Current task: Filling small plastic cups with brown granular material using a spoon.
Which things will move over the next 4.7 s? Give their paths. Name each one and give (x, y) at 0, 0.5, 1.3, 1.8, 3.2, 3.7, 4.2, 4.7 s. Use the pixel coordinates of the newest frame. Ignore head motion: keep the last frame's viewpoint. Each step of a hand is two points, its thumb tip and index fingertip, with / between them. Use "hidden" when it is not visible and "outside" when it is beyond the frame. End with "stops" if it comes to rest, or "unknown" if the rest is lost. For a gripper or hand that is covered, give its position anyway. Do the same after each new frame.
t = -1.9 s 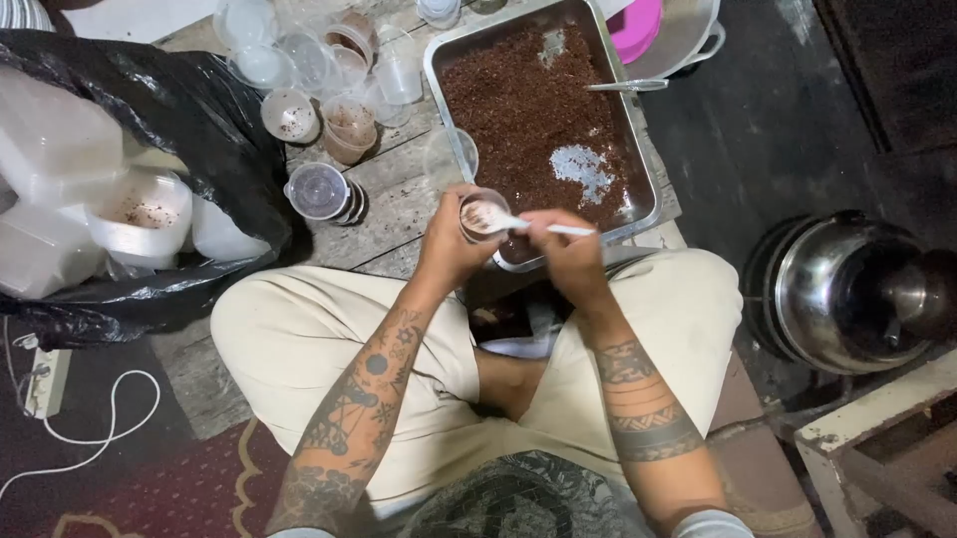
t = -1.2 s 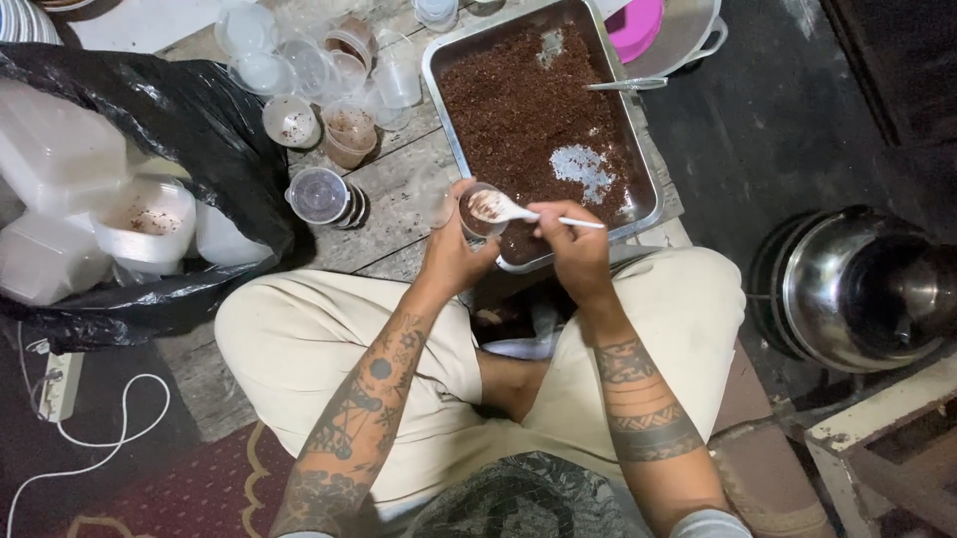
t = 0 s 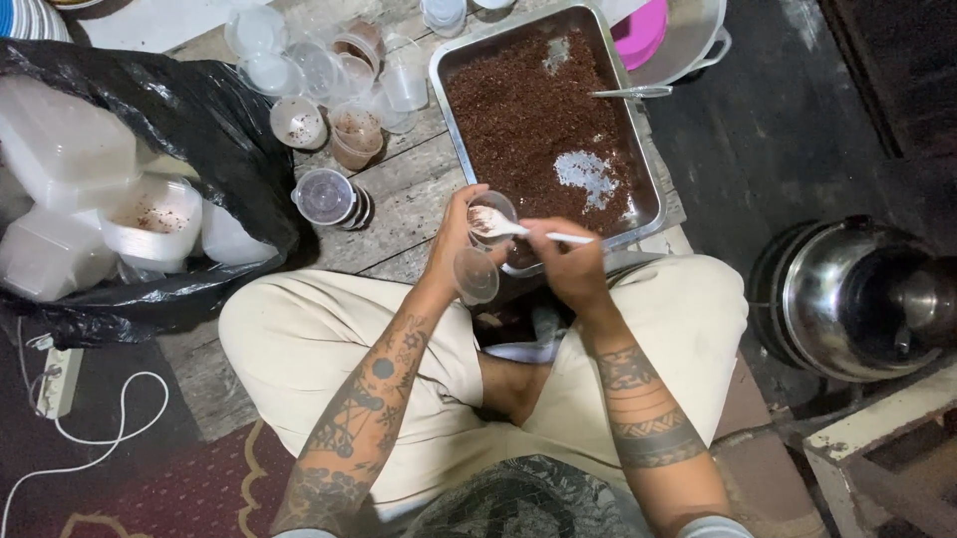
right hand: (526, 229)/(519, 226) (525, 230)/(518, 225) (550, 222)/(540, 219) (527, 229)/(518, 223) (517, 231)/(512, 231) (518, 232)/(514, 234) (537, 222)/(530, 221) (525, 228)/(519, 226)

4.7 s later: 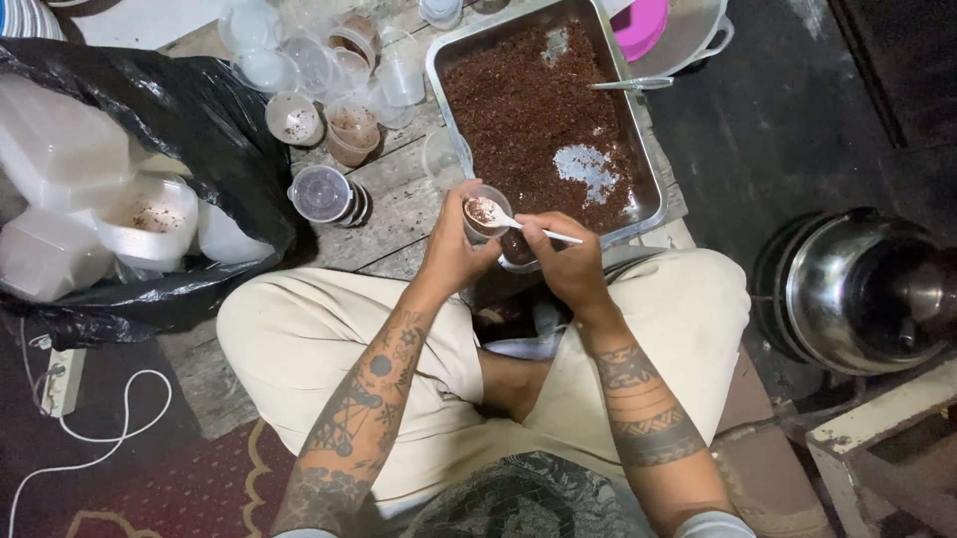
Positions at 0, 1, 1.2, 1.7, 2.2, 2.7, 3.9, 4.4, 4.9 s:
white plastic spoon: (520, 226) (601, 169) (604, 172) (563, 210) (520, 228) (524, 224) (524, 227) (536, 218) (531, 222)
left hand: (500, 241)/(479, 178) (509, 243)/(480, 199) (510, 241)/(477, 199) (511, 241)/(483, 192) (498, 240)/(488, 184) (488, 245)/(484, 189) (516, 245)/(487, 194) (511, 242)/(485, 189) (503, 242)/(478, 174)
right hand: (523, 224)/(516, 222) (599, 171)/(594, 158) (604, 174)/(600, 162) (564, 219)/(562, 203) (524, 233)/(516, 229) (528, 225)/(520, 222) (526, 222)/(532, 220) (538, 213)/(542, 214) (527, 223)/(532, 221)

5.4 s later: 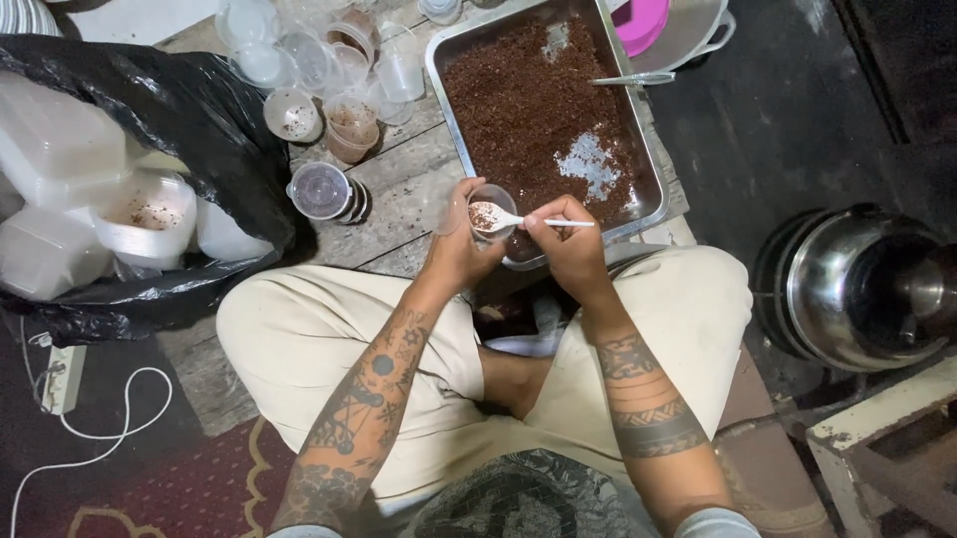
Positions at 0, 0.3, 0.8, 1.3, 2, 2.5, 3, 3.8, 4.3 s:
small clear plastic cup with hinged lid: (490, 214) (491, 212) (491, 212) (494, 214) (490, 210) (490, 215) (488, 217) (474, 211) (469, 204)
white plastic spoon: (528, 221) (539, 215) (529, 222) (539, 214) (538, 214) (529, 221) (528, 222) (621, 182) (598, 172)
right hand: (528, 220)/(536, 216) (540, 211)/(545, 212) (525, 220)/(531, 216) (538, 212)/(543, 211) (537, 211)/(542, 210) (526, 221)/(531, 217) (523, 221)/(530, 216) (621, 178)/(619, 173) (603, 175)/(597, 160)

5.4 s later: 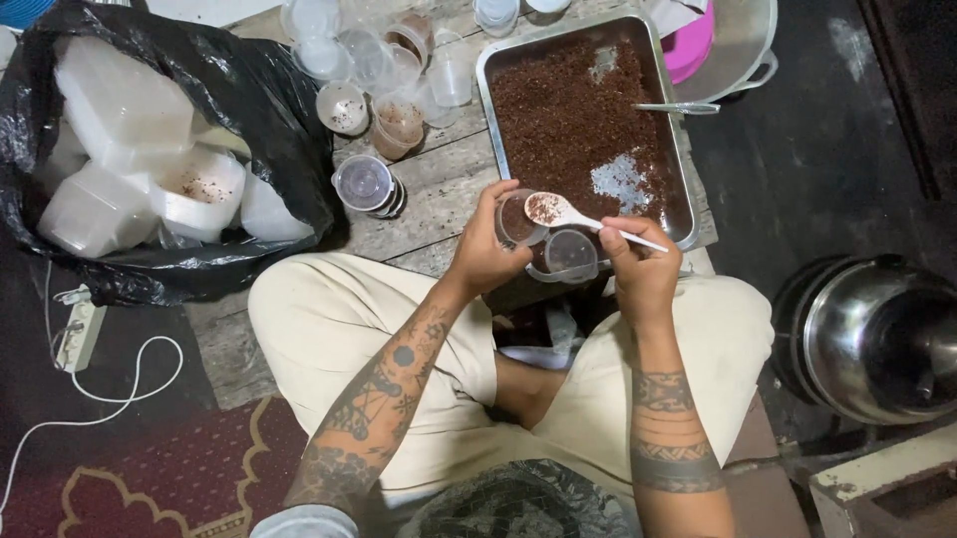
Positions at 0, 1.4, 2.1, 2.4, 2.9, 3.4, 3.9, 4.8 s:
white plastic spoon: (594, 224) (563, 238) (556, 235) (583, 227) (568, 232) (587, 226) (559, 236) (568, 231)
left hand: (531, 253)/(523, 189) (553, 257)/(529, 201) (548, 253)/(522, 203) (529, 251)/(527, 193) (541, 251)/(527, 194) stops
right hand: (605, 226)/(610, 218) (567, 234)/(563, 232) (561, 232)/(554, 226) (589, 225)/(580, 233) (573, 230)/(568, 227) (602, 220)/(589, 219) (571, 233)/(562, 232) (581, 228)/(568, 229)

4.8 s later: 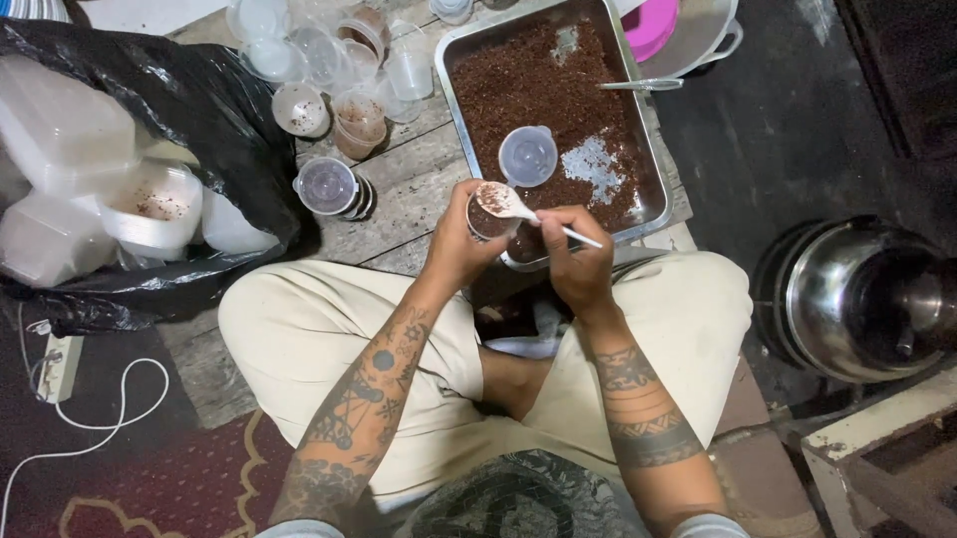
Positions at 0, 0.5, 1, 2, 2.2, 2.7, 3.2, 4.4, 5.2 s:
white plastic spoon: (537, 220) (517, 234) (546, 220) (526, 228) (532, 225) (537, 224) (600, 188) (543, 219) (537, 224)
right hand: (549, 215)/(537, 217) (523, 231)/(509, 226) (559, 216)/(541, 208) (530, 227)/(517, 218) (538, 221)/(524, 212) (545, 222)/(531, 213) (608, 187)/(600, 173) (542, 224)/(538, 210) (541, 225)/(539, 230)

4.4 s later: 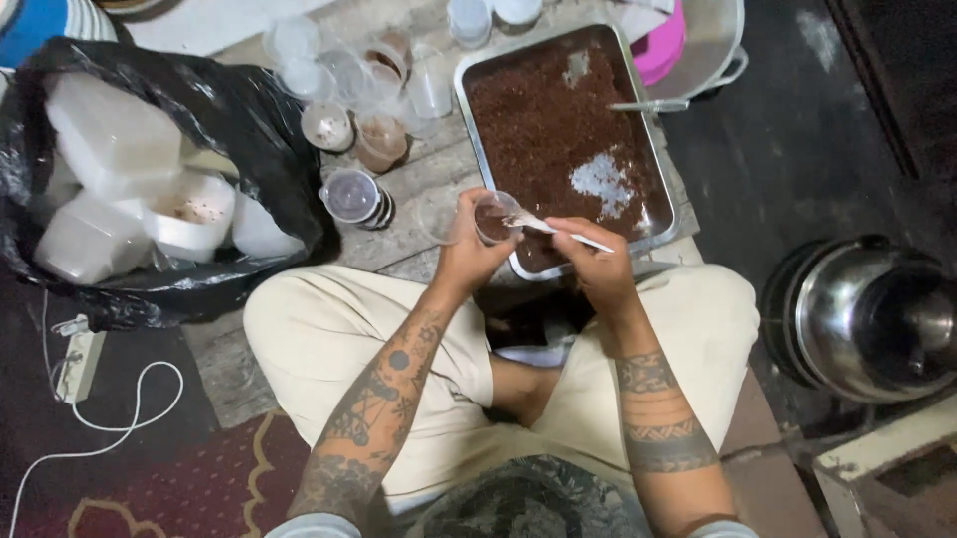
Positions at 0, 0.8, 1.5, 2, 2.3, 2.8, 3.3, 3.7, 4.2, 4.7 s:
white plastic spoon: (555, 230) (549, 235) (560, 224) (537, 239) (538, 238) (557, 225) (548, 228) (533, 237) (551, 226) (548, 230)
right hand: (554, 234)/(551, 221) (553, 236)/(551, 241) (571, 222)/(558, 215) (539, 240)/(532, 233) (541, 237)/(534, 231) (568, 223)/(555, 217) (556, 228)/(547, 218) (537, 239)/(530, 230) (565, 226)/(549, 218) (550, 235)/(548, 227)

